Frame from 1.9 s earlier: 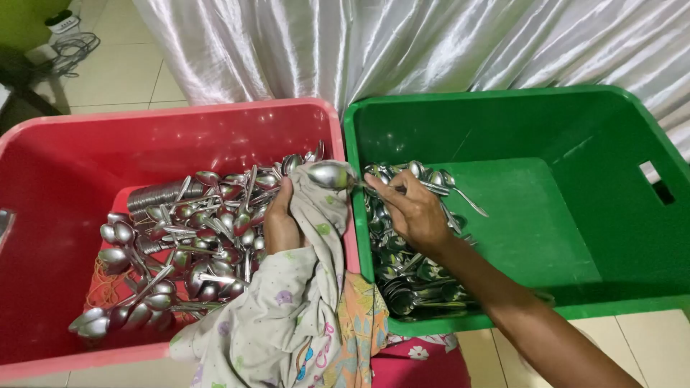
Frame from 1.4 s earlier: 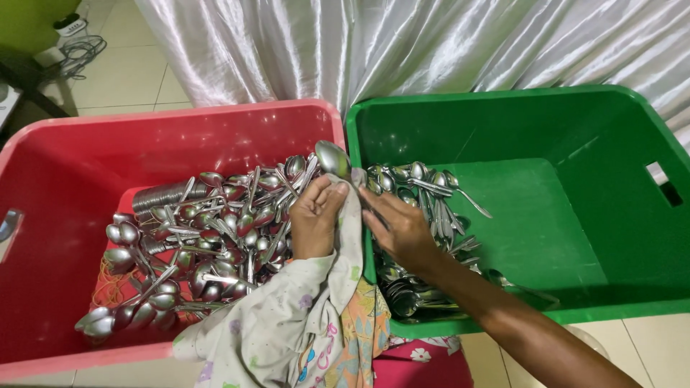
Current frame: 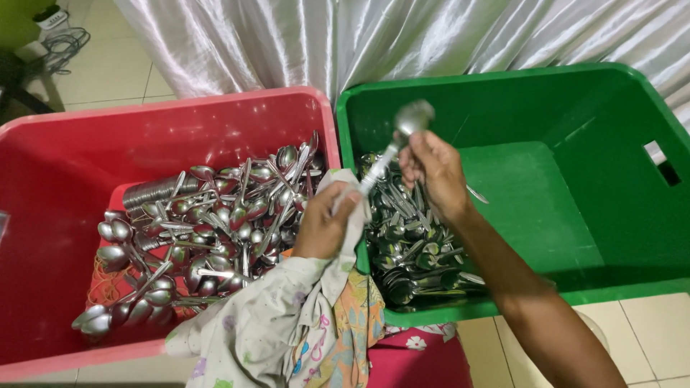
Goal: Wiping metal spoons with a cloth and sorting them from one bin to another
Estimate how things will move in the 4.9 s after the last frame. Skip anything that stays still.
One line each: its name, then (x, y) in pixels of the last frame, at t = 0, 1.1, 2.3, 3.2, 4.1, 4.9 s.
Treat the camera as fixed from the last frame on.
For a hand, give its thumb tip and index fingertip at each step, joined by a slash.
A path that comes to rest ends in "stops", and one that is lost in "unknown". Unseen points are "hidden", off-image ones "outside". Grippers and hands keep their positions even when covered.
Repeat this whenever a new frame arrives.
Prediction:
white patterned cloth: (282, 297) (275, 294) (281, 295) (284, 296) (281, 270) (282, 267)
metal spoon: hidden hidden (404, 199) hidden hidden (358, 154)
left hand: (358, 194)/(368, 200) (311, 173)/(307, 163) (346, 186)/(339, 183) (344, 187)/(340, 187) (332, 145)/(338, 149) (311, 147)/(322, 144)
right hand: (415, 133)/(399, 141) (398, 222)/(402, 223) (421, 214)/(418, 223) (428, 269)/(432, 283) (394, 228)/(404, 223) (385, 195)/(368, 164)

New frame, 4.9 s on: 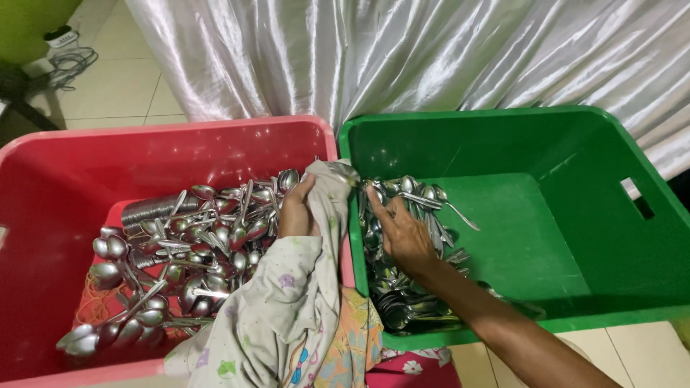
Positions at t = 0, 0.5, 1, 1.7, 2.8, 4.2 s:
metal spoon: (360, 181) (359, 181) (370, 180) (360, 193) (378, 170) (391, 223)
left hand: (316, 173)/(325, 171) (339, 173)/(343, 170) (318, 177)/(315, 177) (329, 172)/(331, 171) (366, 194)/(381, 180) (381, 211)/(377, 232)
right hand: (384, 220)/(369, 191) (382, 221)/(367, 187) (387, 210)/(376, 194) (383, 214)/(369, 224) (380, 212)/(384, 179) (388, 184)/(386, 188)

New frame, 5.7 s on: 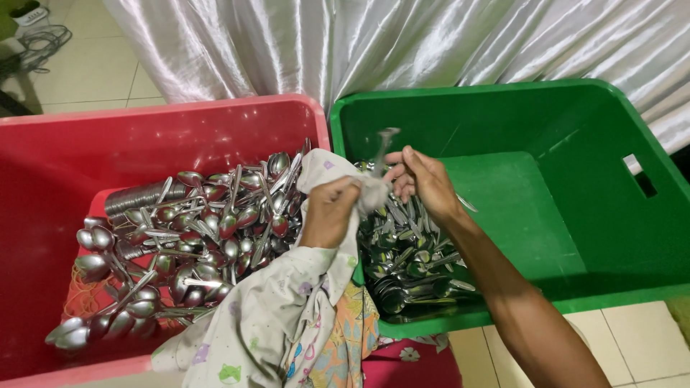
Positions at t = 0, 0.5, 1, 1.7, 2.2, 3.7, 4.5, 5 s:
left hand: (369, 187)/(373, 202) (305, 172)/(321, 177) (313, 166)/(319, 176) (322, 161)/(330, 163) (297, 165)/(308, 167) (316, 160)/(331, 169) (325, 156)/(334, 154) (316, 162)/(326, 151)
right hand: (406, 148)/(386, 159) (396, 222)/(399, 221) (397, 211)/(401, 216) (390, 193)/(376, 171) (388, 196)/(374, 180) (383, 200)/(380, 217) (389, 190)/(389, 208) (386, 194)/(388, 213)

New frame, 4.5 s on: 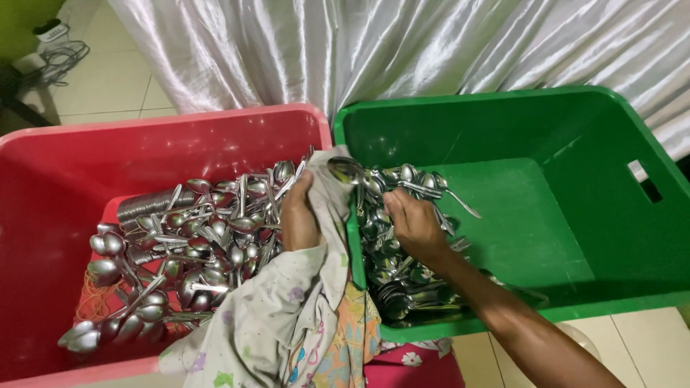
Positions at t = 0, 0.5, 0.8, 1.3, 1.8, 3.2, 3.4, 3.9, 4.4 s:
metal spoon: (365, 184) (366, 186) (374, 179) (374, 178) (381, 217) (351, 178) (349, 183) stops
left hand: (324, 166)/(334, 163) (316, 171)/(326, 160) (348, 180)/(358, 171) (361, 186)/(381, 177) (380, 192)/(384, 224) (368, 196)/(363, 192) (359, 189)/(356, 193) (345, 187)/(352, 185) (351, 193)/(352, 197)
right hand: (388, 198)/(389, 216) (385, 203)/(388, 220) (390, 195)/(386, 219) (382, 196)/(373, 219) (386, 183)/(386, 195) (379, 212)/(374, 187) (381, 212)/(375, 190) (378, 208)/(369, 196) (377, 215)/(366, 195)

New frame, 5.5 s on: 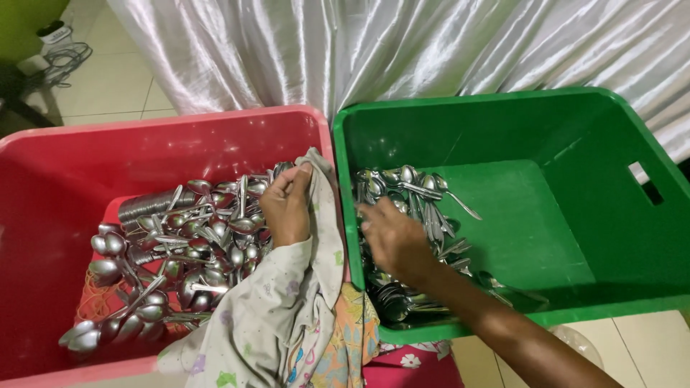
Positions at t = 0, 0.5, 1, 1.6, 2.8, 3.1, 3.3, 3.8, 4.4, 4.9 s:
metal spoon: hidden (362, 188) (354, 188) (318, 179) hidden hidden hidden hidden hidden hidden
metal spoon: hidden hidden hidden hidden (431, 157) (374, 140) (347, 176) (344, 178) (338, 183) (343, 183)
left hand: (306, 168)/(309, 168) (307, 174)/(314, 166) (354, 190)/(354, 188) (305, 179)/(300, 196) (309, 170)/(308, 167) (314, 176)/(313, 173) (309, 179)/(309, 174) (312, 174)/(311, 169) (296, 183)/(296, 175) (315, 181)/(312, 177)
right hand: (364, 223)/(355, 210) (396, 186)/(394, 213) (383, 189)/(380, 214) (416, 217)/(421, 221) (472, 156)/(465, 160) (389, 182)/(376, 166) (362, 200)/(357, 179) (371, 216)/(361, 178) (366, 220)/(352, 185) (356, 213)/(353, 188)

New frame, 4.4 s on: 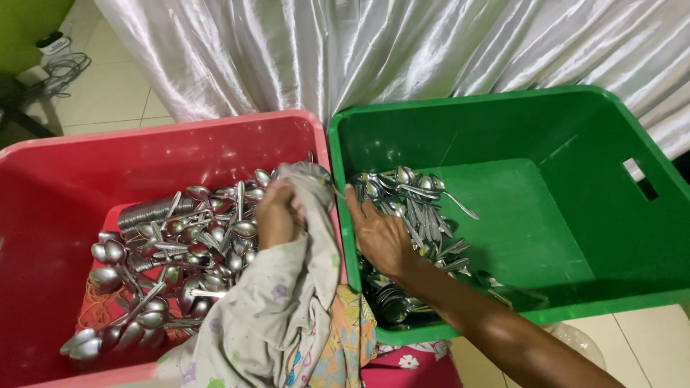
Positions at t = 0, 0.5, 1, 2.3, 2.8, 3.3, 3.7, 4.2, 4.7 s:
white patterned cloth: (272, 289) (275, 291) (273, 291) (271, 293) (274, 295) (278, 300) (281, 301) (278, 306) (276, 300)
metal spoon: (333, 188) (337, 188) (332, 190) (335, 195) (344, 184) (345, 173) (342, 176) (375, 218) (345, 187)
left hand: (292, 188)/(291, 180) (310, 186)/(307, 182) (286, 187)/(283, 183) (278, 175)/(281, 163) (293, 181)/(291, 167) (324, 185)/(327, 173) (338, 186)/(340, 176) (368, 206)/(372, 196) (327, 194)/(332, 185)
right hand: (361, 224)/(346, 189) (351, 217)/(348, 192) (350, 220)/(344, 193) (363, 209)/(358, 224) (370, 200)/(363, 215) (363, 195)/(357, 213) (357, 204)/(355, 223) (379, 174)/(374, 181) (371, 207)/(347, 184)

